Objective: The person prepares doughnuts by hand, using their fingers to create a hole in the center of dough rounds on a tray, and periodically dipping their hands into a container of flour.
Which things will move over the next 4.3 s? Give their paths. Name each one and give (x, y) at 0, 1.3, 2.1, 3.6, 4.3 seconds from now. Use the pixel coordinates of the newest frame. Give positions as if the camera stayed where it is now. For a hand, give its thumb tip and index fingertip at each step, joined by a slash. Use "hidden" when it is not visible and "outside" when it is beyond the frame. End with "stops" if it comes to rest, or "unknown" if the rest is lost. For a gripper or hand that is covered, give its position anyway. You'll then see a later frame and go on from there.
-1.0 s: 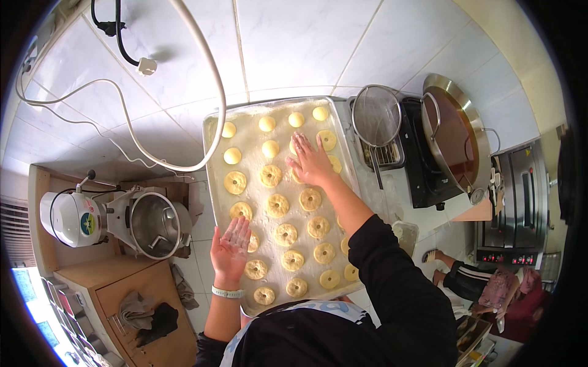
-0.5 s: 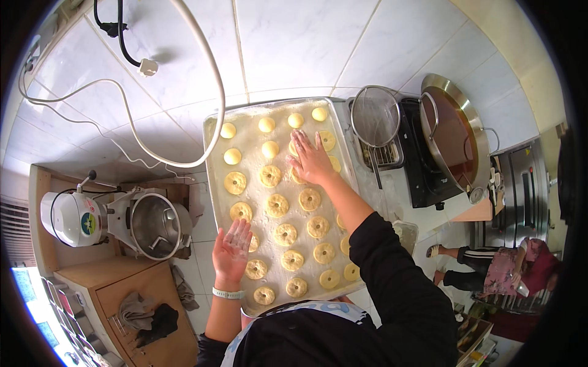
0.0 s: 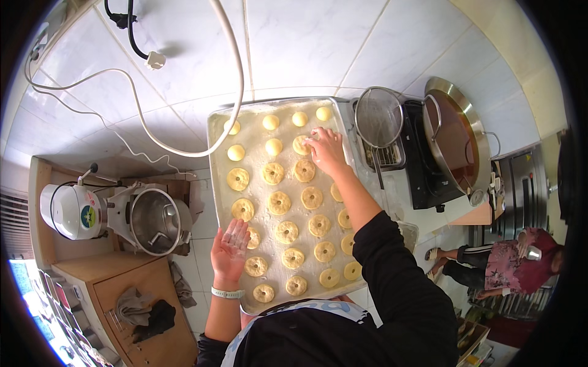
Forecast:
pale yellow dough round: (302, 145) (259, 239) (296, 298) outside outside
left hand: (218, 230)/(235, 220) (252, 239)/(259, 239) (293, 287)/(302, 274) outside/(377, 365) outside/(374, 363)
right hand: (314, 149)/(307, 143) (261, 259)/(266, 246) (301, 300)/(306, 289) outside outside

